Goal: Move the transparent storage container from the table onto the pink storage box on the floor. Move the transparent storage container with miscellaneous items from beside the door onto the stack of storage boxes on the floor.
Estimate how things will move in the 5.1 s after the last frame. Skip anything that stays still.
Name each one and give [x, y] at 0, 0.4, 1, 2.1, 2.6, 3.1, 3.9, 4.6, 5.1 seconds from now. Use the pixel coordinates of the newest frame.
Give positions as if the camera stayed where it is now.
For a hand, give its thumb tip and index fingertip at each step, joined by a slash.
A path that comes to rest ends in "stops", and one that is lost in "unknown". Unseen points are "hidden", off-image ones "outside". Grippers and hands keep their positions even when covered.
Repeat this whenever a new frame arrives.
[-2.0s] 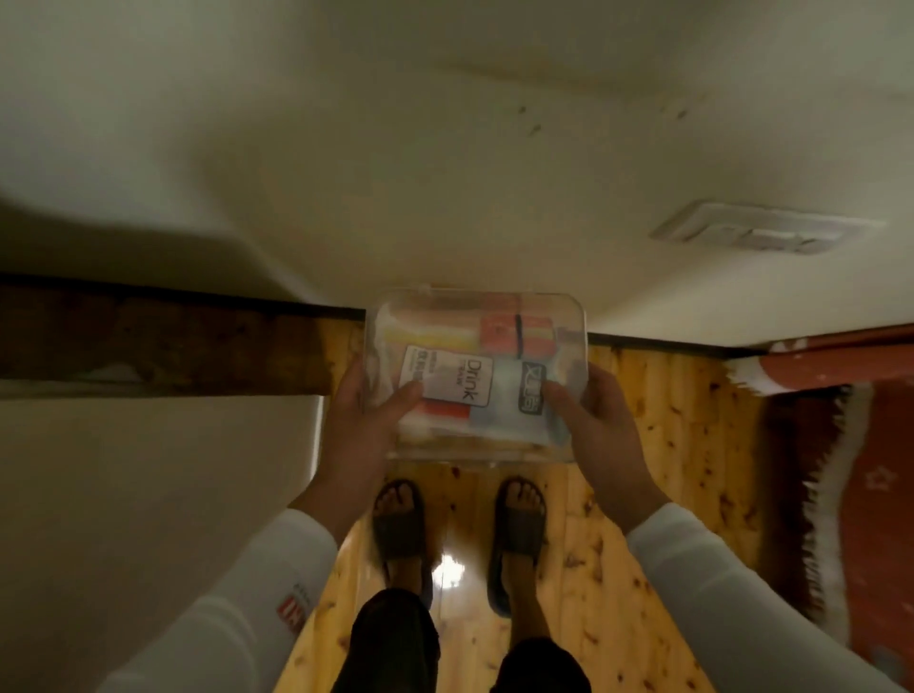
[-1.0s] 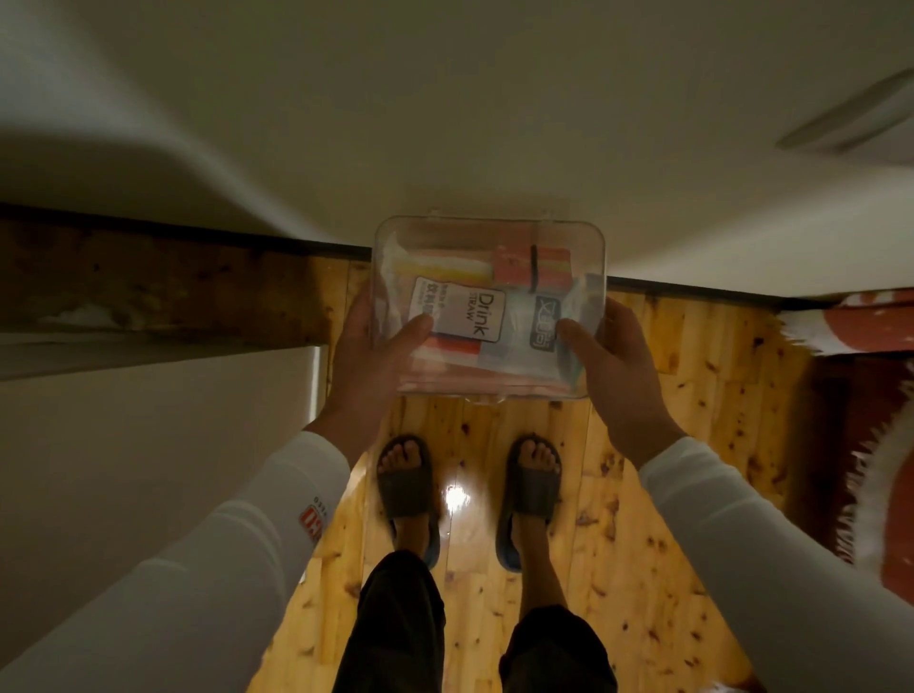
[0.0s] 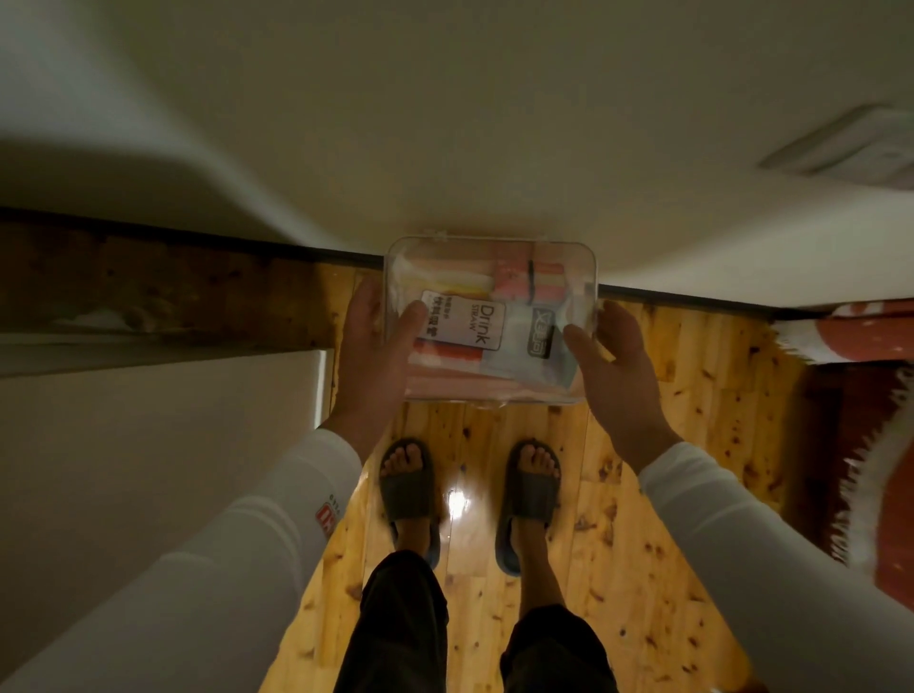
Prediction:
left hand: [418, 305]/[391, 268] [400, 312]/[344, 249] [114, 526]/[139, 279] unknown

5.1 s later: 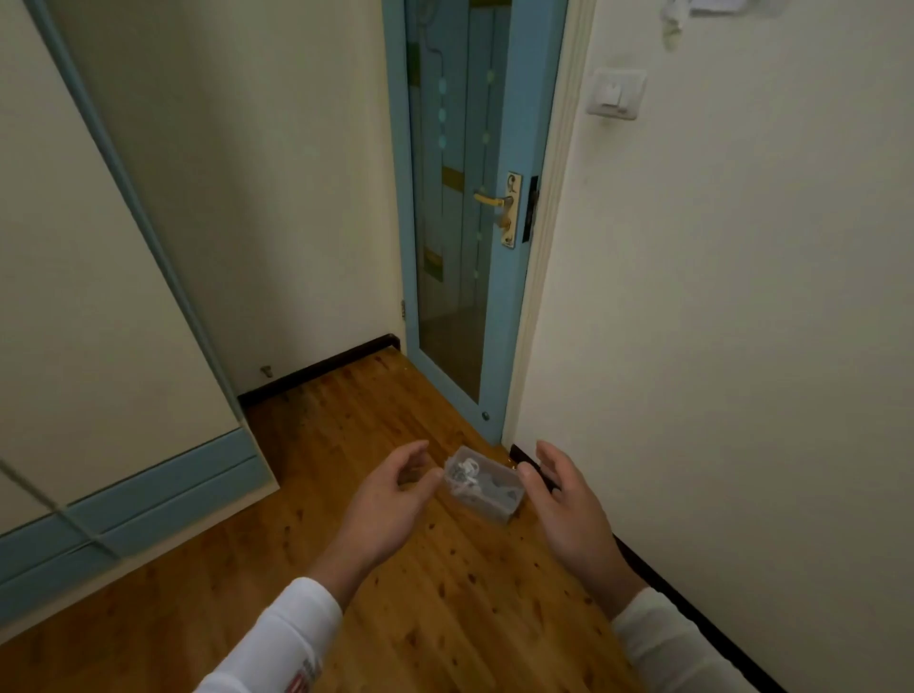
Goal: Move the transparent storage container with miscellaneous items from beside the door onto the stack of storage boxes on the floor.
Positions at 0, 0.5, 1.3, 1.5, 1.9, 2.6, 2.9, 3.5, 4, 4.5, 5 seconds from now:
clear container with white cords and gray cloth: [484, 484] [484, 484] [484, 484] [484, 484] [484, 484] [484, 484] [486, 483] [487, 481] [489, 457] [498, 416] [525, 363]
left hand: [436, 464]/[428, 431] [431, 359]/[428, 345] [464, 336]/[464, 335] [467, 357]/[467, 357] [463, 416]/[458, 414] [466, 458]/[452, 447] [467, 464]/[460, 459] [468, 462]/[460, 460] [469, 439]/[464, 432] [479, 394]/[476, 387] [503, 337]/[501, 332]
right hand: [520, 460]/[534, 433] [485, 363]/[500, 355] [508, 337]/[521, 347] [511, 369]/[523, 375] [510, 427]/[521, 434] [511, 473]/[527, 488] [510, 479]/[519, 494] [512, 478]/[515, 487] [517, 455]/[519, 466] [529, 417]/[531, 427] [561, 355]/[563, 379]

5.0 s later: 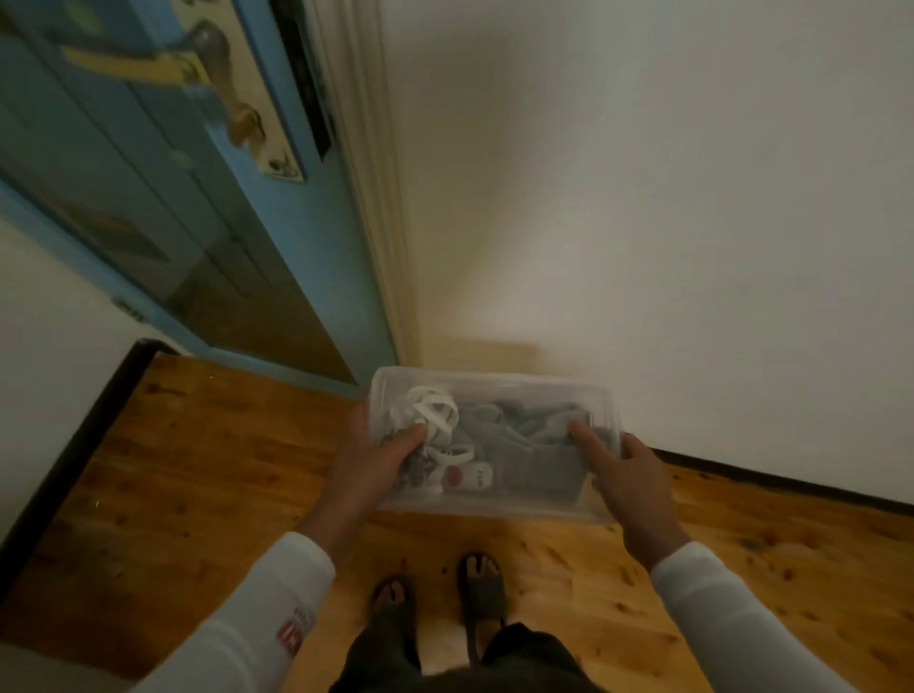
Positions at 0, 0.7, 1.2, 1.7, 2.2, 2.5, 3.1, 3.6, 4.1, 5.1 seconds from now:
clear container with white cords and gray cloth: [494, 443] [843, 601] outside hidden hidden hidden hidden hidden hidden hidden
left hand: [425, 421]/[402, 395] [753, 466]/[712, 423] outside unknown
right hand: [575, 419]/[579, 438] outside unknown

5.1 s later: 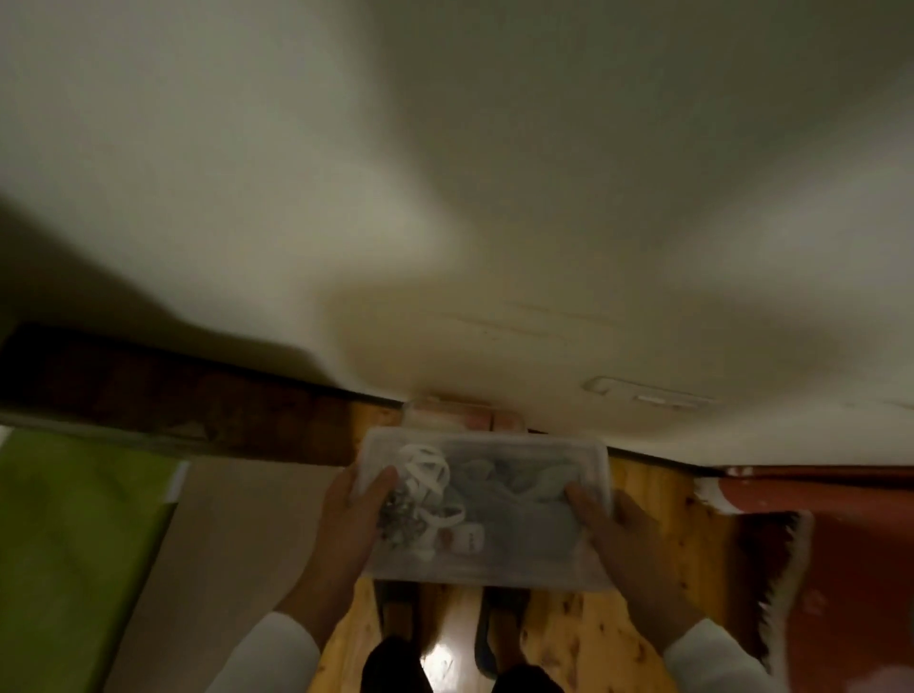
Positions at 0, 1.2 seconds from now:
clear container with white cords and gray cloth: [486, 507] [466, 426]
left hand: [393, 468]/[390, 460] [401, 399]/[397, 386]
right hand: [570, 479]/[575, 497] [536, 416]/[539, 426]

